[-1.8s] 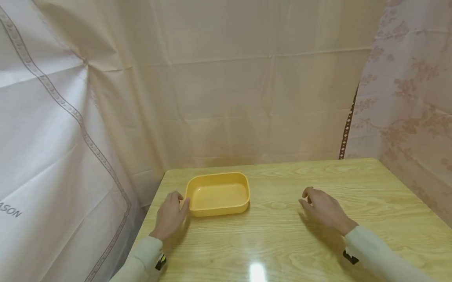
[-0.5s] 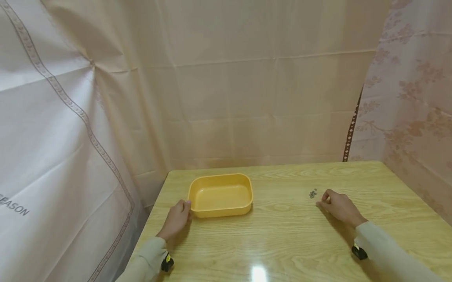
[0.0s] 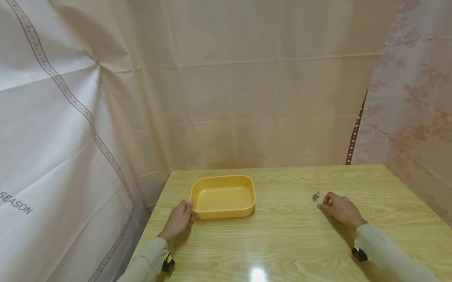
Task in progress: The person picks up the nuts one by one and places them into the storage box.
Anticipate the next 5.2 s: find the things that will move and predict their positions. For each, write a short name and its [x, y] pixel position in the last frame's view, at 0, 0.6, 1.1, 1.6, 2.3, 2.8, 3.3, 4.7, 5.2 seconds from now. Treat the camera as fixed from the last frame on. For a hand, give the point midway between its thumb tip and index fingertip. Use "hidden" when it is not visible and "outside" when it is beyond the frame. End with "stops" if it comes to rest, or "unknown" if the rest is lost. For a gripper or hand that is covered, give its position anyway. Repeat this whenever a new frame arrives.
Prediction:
small metal nut: hidden hidden hidden hidden hidden [319, 201] [319, 199] [310, 197] [306, 196]
right hand: [321, 205] [319, 203] [316, 200] [316, 200] [320, 202] [322, 202] [321, 199] [312, 198] [307, 197]

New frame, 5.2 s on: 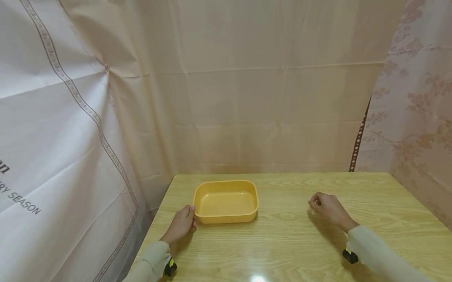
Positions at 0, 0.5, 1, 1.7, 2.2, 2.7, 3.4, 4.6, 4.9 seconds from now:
small metal nut: [309, 202] [304, 201] [300, 200] [294, 201] [290, 200] [285, 199] [279, 198] [269, 199] [267, 201]
right hand: [310, 203] [305, 201] [301, 201] [296, 201] [291, 200] [287, 200] [281, 200] [270, 200] [269, 201]

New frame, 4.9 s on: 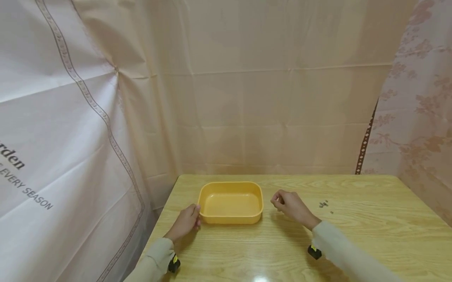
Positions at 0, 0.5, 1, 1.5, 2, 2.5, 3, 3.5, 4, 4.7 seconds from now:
small metal nut: [271, 201] [269, 202] [264, 202] [263, 203] [260, 204] [257, 208] [246, 210] [234, 213] [223, 215] [223, 215]
right hand: [273, 202] [270, 202] [266, 202] [264, 204] [260, 206] [259, 208] [261, 210] [260, 210] [261, 208] [274, 205]

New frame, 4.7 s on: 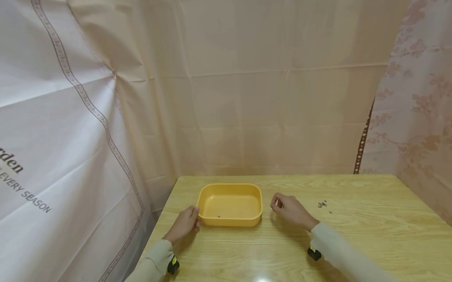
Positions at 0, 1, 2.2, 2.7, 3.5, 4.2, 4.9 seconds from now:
right hand: [272, 206] [302, 203] [326, 207] [328, 208] [333, 215] [334, 217] [329, 213]

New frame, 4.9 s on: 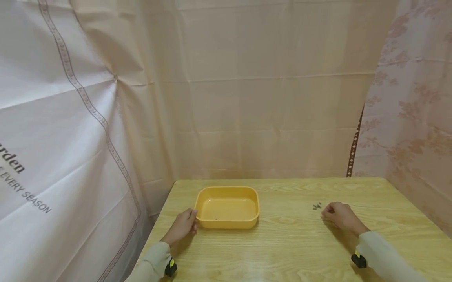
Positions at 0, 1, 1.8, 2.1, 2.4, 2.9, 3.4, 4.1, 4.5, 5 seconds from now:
small metal nut: [322, 213] [310, 209] [301, 208] [298, 208] [295, 208] [291, 209] [286, 210] [280, 210] [277, 210] [273, 210]
right hand: [324, 214] [312, 210] [302, 209] [299, 210] [297, 210] [292, 210] [287, 210] [282, 211] [279, 211] [275, 211]

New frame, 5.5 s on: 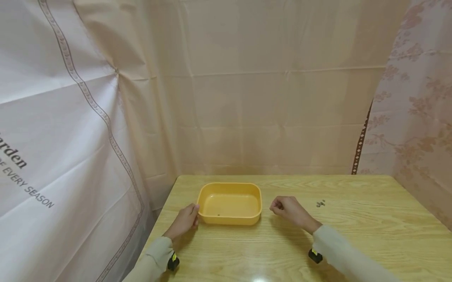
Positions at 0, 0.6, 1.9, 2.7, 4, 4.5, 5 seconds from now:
small metal nut: [270, 208] [263, 209] [257, 210] [228, 203] stops
right hand: [272, 208] [265, 209] [257, 211] [263, 208] [296, 204] [308, 202] [319, 203]

